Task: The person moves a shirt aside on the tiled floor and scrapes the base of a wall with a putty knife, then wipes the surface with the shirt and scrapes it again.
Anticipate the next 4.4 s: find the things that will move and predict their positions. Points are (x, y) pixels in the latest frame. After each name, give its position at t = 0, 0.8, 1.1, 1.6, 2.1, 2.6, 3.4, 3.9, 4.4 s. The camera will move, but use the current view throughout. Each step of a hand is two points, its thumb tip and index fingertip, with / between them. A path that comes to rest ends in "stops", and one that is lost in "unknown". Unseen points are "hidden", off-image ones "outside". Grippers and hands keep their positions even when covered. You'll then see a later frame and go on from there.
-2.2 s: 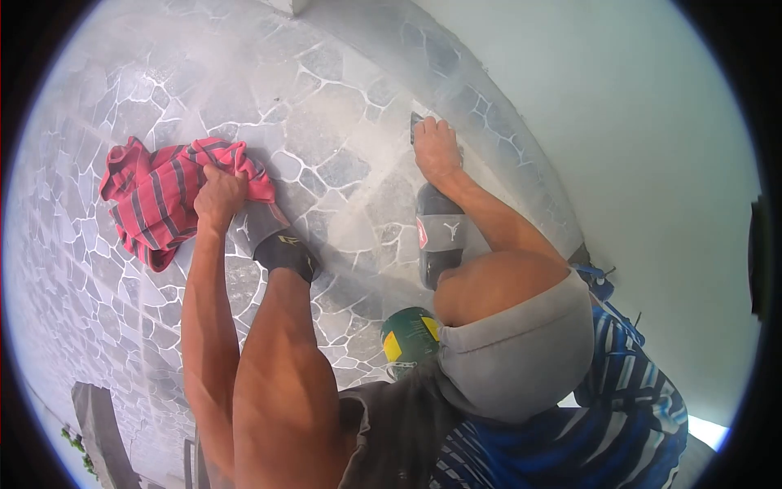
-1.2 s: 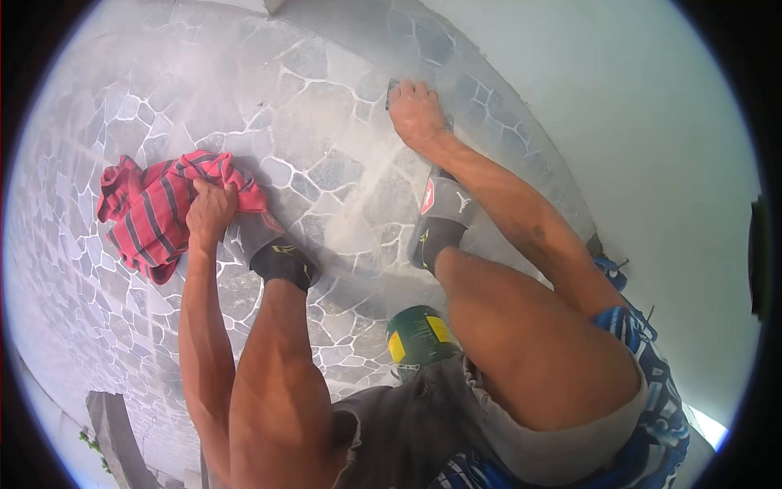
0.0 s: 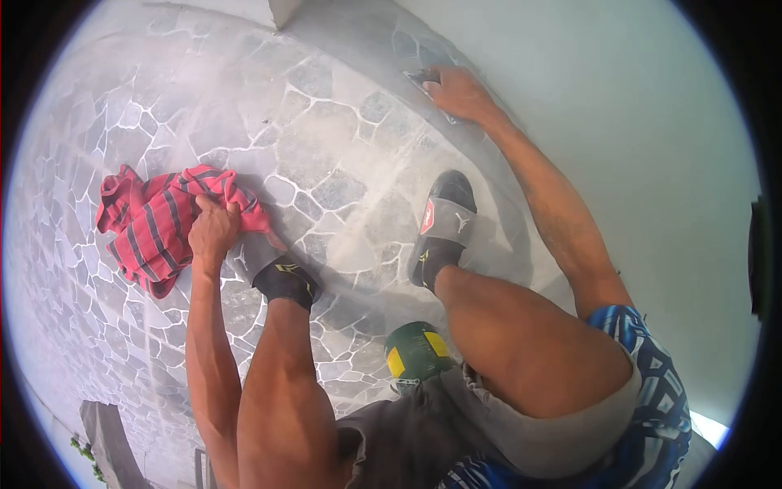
wide metal putty knife: (430, 90) (464, 105) (455, 89) (437, 76) (415, 57) (406, 56) (412, 93) (431, 85) (406, 96)
right hand: (431, 91)/(431, 78) (445, 97)/(450, 95) (443, 86)/(448, 86) (411, 68)/(415, 59) (399, 56)/(400, 49) (386, 56)/(390, 47) (404, 71)/(405, 60) (411, 68)/(412, 61) (401, 71)/(404, 56)

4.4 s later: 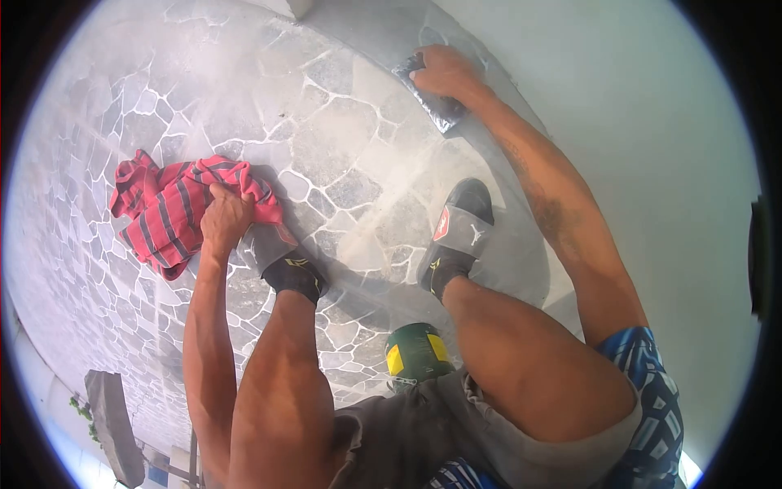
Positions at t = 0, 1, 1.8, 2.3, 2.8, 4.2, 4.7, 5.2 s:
wide metal putty knife: (430, 98) (477, 121) (457, 129) (479, 98) (492, 87) (485, 114) (486, 108) (484, 108)
right hand: (427, 71)/(431, 55) (484, 138)/(482, 122) (464, 139)/(465, 116) (479, 119)/(480, 106) (491, 109)/(493, 95) (496, 119)/(496, 105) stops

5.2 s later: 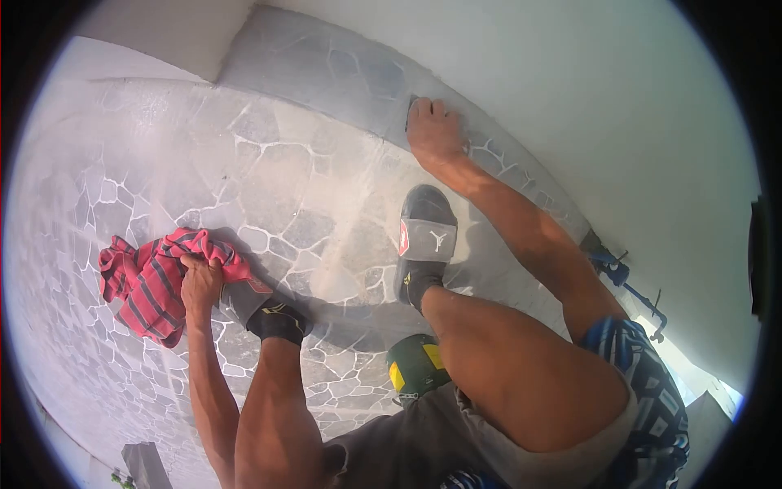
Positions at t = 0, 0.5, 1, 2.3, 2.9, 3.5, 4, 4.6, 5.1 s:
wide metal putty knife: (412, 111) (413, 106) (454, 126) (407, 161) (429, 152) (428, 81) (408, 91) (353, 144) (373, 154)
right hand: (422, 117)/(423, 104) (422, 121)/(423, 107) (444, 110)/(450, 105) (418, 129)/(425, 127) (436, 122)/(440, 121) (428, 90)/(433, 83) (411, 113)/(403, 102) (371, 169)/(363, 155) (386, 176)/(378, 163)

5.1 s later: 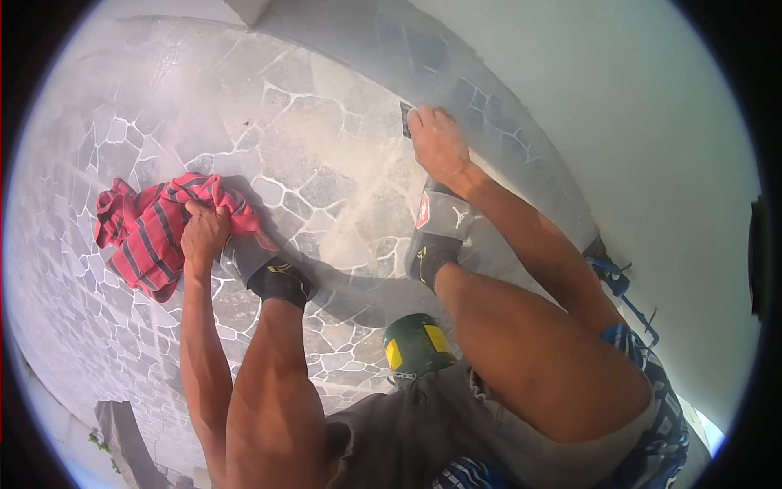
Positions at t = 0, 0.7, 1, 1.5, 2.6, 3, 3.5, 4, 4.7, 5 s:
red striped shirt: (161, 229) (156, 246) (163, 364) (371, 156) (309, 69) (354, 79) (362, 144) (370, 98) (203, 330) (275, 352)
wide metal putty knife: (407, 120) (611, 139) hidden (664, 354) (637, 316) (634, 324) (634, 331) (628, 325) stops
left hand: (218, 206)/(199, 214) (195, 224)/(186, 227) (65, 355)/(87, 313) (202, 245)/(181, 187) (300, 36)/(265, 36) (403, 67)/(395, 35) (387, 100)/(384, 68) (430, 128)/(448, 102) (143, 308)/(128, 314) (248, 219)/(224, 112)
right hand: (417, 144)/(411, 130) (620, 158)/(616, 136) unknown

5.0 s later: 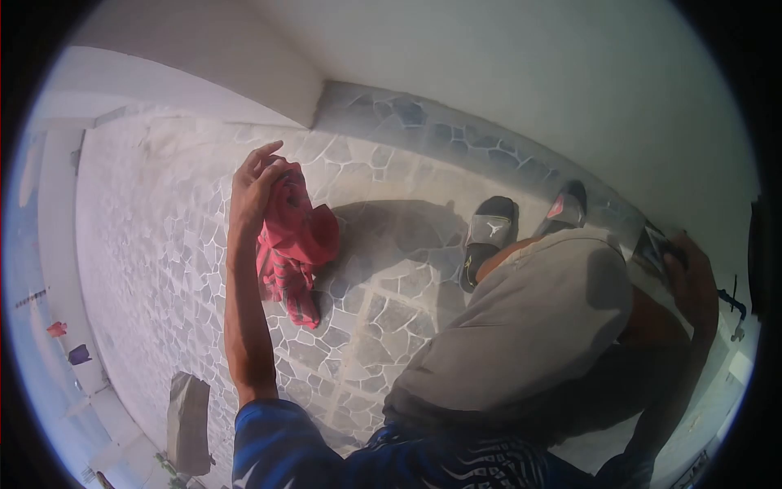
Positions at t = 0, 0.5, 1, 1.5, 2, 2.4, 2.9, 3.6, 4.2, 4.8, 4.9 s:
red striped shirt: (292, 240) (379, 146) (327, 218) (335, 143) (359, 200) (277, 336) (284, 233) (348, 347) (325, 339) (592, 228) (600, 215)
wide metal putty knife: (653, 249) (653, 245) (641, 240) (648, 242) (651, 248) (660, 280) (664, 285) (668, 290) (676, 322) (675, 382) (680, 373)
left hand: (278, 163)/(276, 144) (419, 131)/(400, 102) (308, 188)/(303, 194) (359, 114)/(345, 103) (396, 237)/(406, 216) (279, 344)/(274, 338) (291, 197)/(286, 183) (326, 399)/(323, 395) (333, 290)/(337, 277) (610, 215)/(601, 175) (613, 215)/(603, 160)
right hand: (677, 258)/(678, 242) (666, 252)/(669, 240) (660, 248)/(653, 236) (663, 254)/(655, 247) (669, 264)/(662, 251) (676, 286)/(678, 269) (669, 279)/(676, 258) (675, 290)/(682, 272) (684, 337)/(693, 315) (676, 390)/(680, 380) (680, 386)/(683, 377)

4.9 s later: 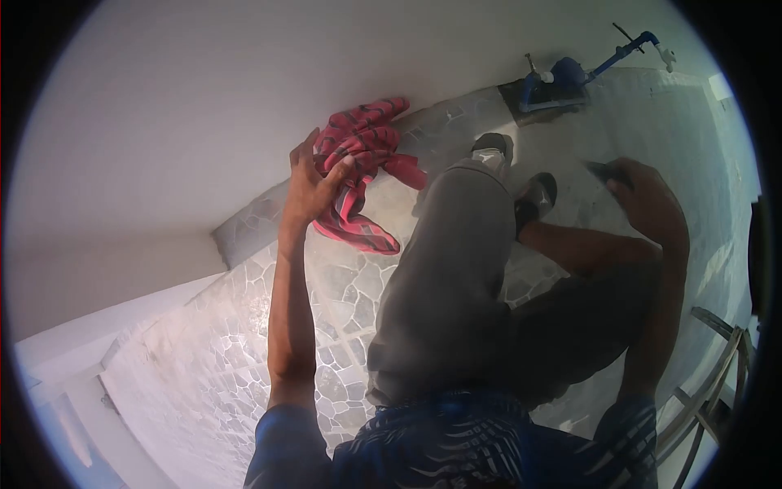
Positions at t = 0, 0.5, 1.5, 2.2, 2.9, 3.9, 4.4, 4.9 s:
red striped shirt: (357, 169) (401, 159) (259, 367) (261, 377) (290, 362) (410, 200) (440, 148) (322, 327)
wide metal putty knife: (604, 172) (607, 195) (590, 181) (603, 196) (614, 205) (607, 199) (611, 203) (615, 207)
left hand: (353, 162)/(325, 135) (433, 143)/(423, 116) (225, 352)/(222, 353) (313, 361)/(310, 358) (346, 292)/(358, 287) (446, 133)/(447, 123) (459, 133)/(469, 113) (285, 352)/(282, 351)
right hand: (617, 183)/(614, 170) (624, 202)/(623, 202) (615, 189)/(612, 178) (606, 188)/(608, 174) (610, 199)/(612, 183) (624, 218)/(626, 201) (610, 238)/(620, 214) (624, 220)/(628, 203)

